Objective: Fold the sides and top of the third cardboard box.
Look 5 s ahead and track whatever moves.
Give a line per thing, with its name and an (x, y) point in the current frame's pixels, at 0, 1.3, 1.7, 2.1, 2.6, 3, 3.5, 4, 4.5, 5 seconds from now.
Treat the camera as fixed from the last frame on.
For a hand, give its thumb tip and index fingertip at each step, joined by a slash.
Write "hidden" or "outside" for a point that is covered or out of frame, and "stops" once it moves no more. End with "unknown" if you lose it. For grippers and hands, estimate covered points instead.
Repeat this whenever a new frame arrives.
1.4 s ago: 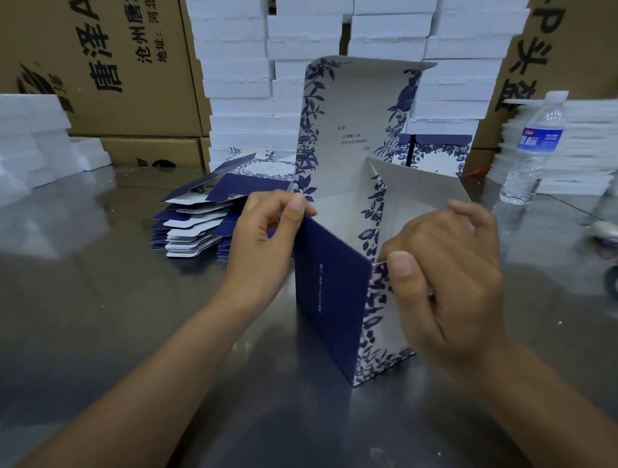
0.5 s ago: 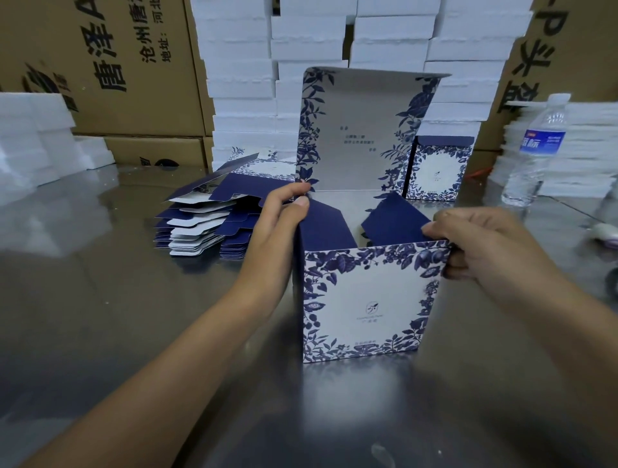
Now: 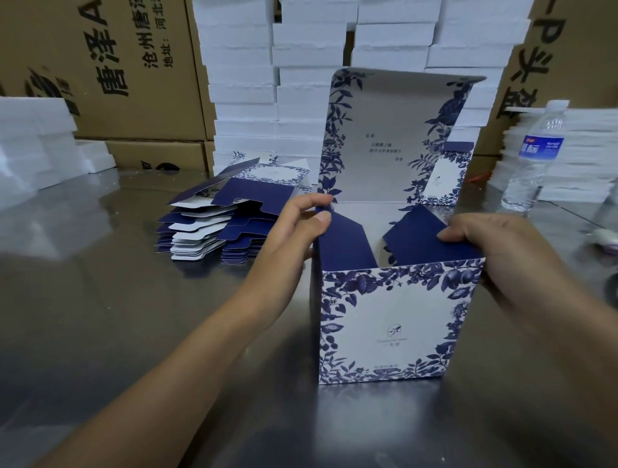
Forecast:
blue and white floral cardboard box: (391, 292) (422, 319) (418, 315) (391, 308) (389, 309) stops
left hand: (330, 216)/(348, 202) (348, 226)/(357, 218) (344, 216)/(357, 195) (320, 206)/(346, 222) (320, 209)/(345, 220) (328, 214)/(335, 197) (367, 214)/(364, 219) (331, 205)/(329, 215) (325, 207)/(320, 223) (326, 207)/(322, 218)
right hand: (432, 232)/(441, 255) (455, 214)/(455, 210) unknown

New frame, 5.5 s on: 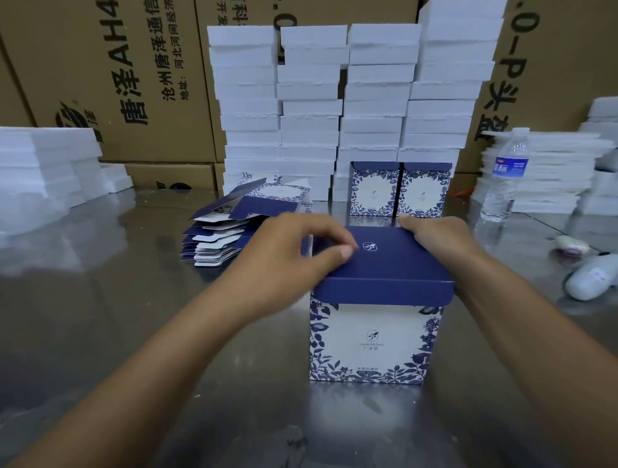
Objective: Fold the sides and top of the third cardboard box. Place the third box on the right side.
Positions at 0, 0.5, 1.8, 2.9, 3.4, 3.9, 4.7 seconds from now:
blue and white floral cardboard box: (376, 301) (362, 271) (359, 257) (376, 245) (372, 215) hidden hidden
left hand: (354, 249)/(359, 250) (356, 245)/(354, 242) (330, 230)/(344, 216) (352, 254)/(343, 215) (359, 261)/(357, 240) unknown
right hand: (398, 215)/(402, 229) (387, 213)/(381, 232) (394, 228)/(395, 223) (351, 270)/(397, 213) (345, 235)/(397, 189) unknown

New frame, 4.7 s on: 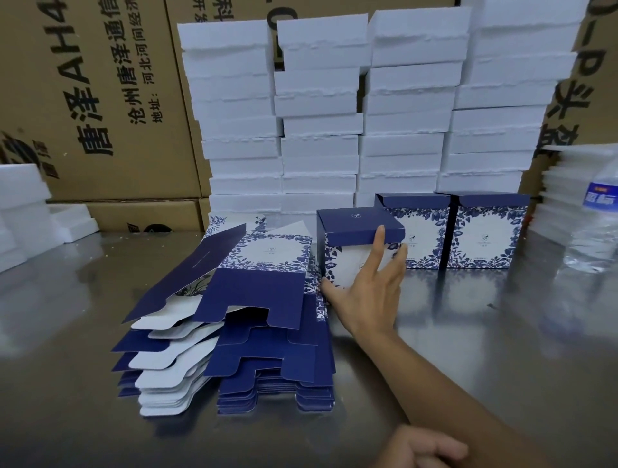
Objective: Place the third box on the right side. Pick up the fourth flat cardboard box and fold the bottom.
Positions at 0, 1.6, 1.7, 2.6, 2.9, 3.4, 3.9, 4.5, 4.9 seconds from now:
blue and white floral cardboard box: (237, 270) hidden hidden (437, 374) (438, 382) (447, 424) outside outside outside

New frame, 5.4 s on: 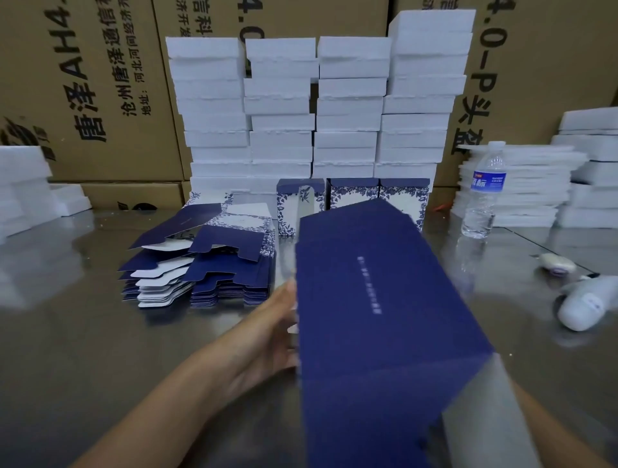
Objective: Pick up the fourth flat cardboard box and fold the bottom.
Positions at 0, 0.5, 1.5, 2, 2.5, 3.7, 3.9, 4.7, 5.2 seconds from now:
blue and white floral cardboard box: (334, 338) (338, 331) (342, 312) (329, 298) (324, 275) (310, 282) (321, 281) (324, 275) (313, 274)

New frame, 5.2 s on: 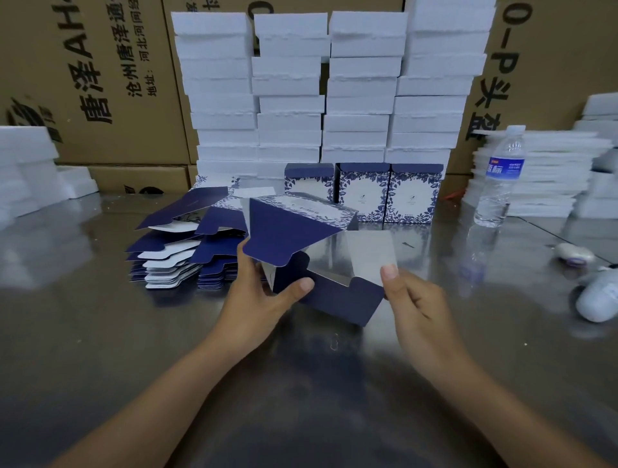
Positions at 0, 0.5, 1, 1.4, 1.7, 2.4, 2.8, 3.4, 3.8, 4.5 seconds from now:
blue and white floral cardboard box: (323, 257) (330, 253) (336, 242) (352, 229) (348, 224) (339, 241) (338, 244) (335, 246) (345, 241) (337, 261)
left hand: (314, 279)/(272, 229) (295, 265)/(298, 259) (298, 267)/(295, 248) (310, 264)/(308, 302) (327, 273)/(319, 311) (346, 281)/(355, 318) (342, 290)/(344, 316) (345, 290)/(345, 310) (318, 286)/(310, 305) (327, 276)/(287, 208)
right hand: (389, 265)/(400, 305) (351, 291)/(376, 233) (373, 272)/(377, 307) (373, 263)/(380, 303) (365, 274)/(398, 318) (352, 286)/(371, 321) (346, 290)/(366, 323) (361, 288)/(377, 313) (374, 275)/(387, 312) (347, 302)/(392, 221)

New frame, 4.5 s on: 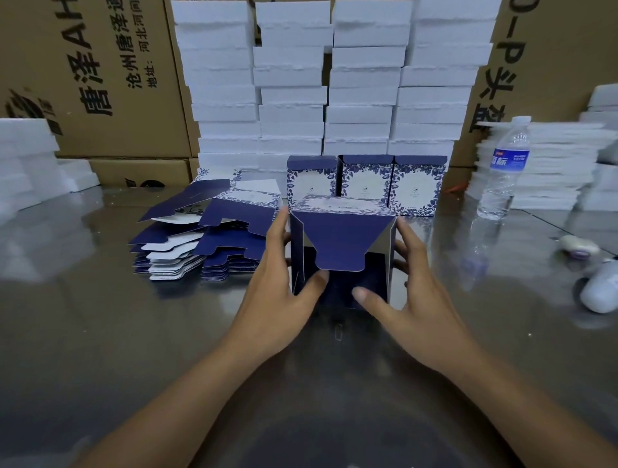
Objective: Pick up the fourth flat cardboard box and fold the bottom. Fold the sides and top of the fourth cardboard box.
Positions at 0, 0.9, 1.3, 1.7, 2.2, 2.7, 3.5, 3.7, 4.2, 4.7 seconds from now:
blue and white floral cardboard box: (342, 251) (344, 265) (342, 264) (340, 261) (338, 259) (335, 257) (328, 257) (350, 271) (373, 274) (362, 276)
left hand: (332, 266)/(292, 197) (334, 252)/(309, 241) (334, 247)/(308, 238) (334, 248)/(308, 237) (332, 244)/(305, 236) (325, 240)/(299, 234) (305, 232)/(289, 228) (337, 235)/(311, 230) (338, 262)/(336, 221) (311, 252)/(292, 278)
right hand: (352, 292)/(397, 211) (386, 257)/(402, 286) (376, 267)/(392, 289) (372, 269)/(402, 303) (364, 287)/(392, 319) (366, 295)/(387, 320) (363, 290)/(381, 245) (380, 258)/(406, 202) (423, 235)/(406, 239) (400, 253)/(383, 237)

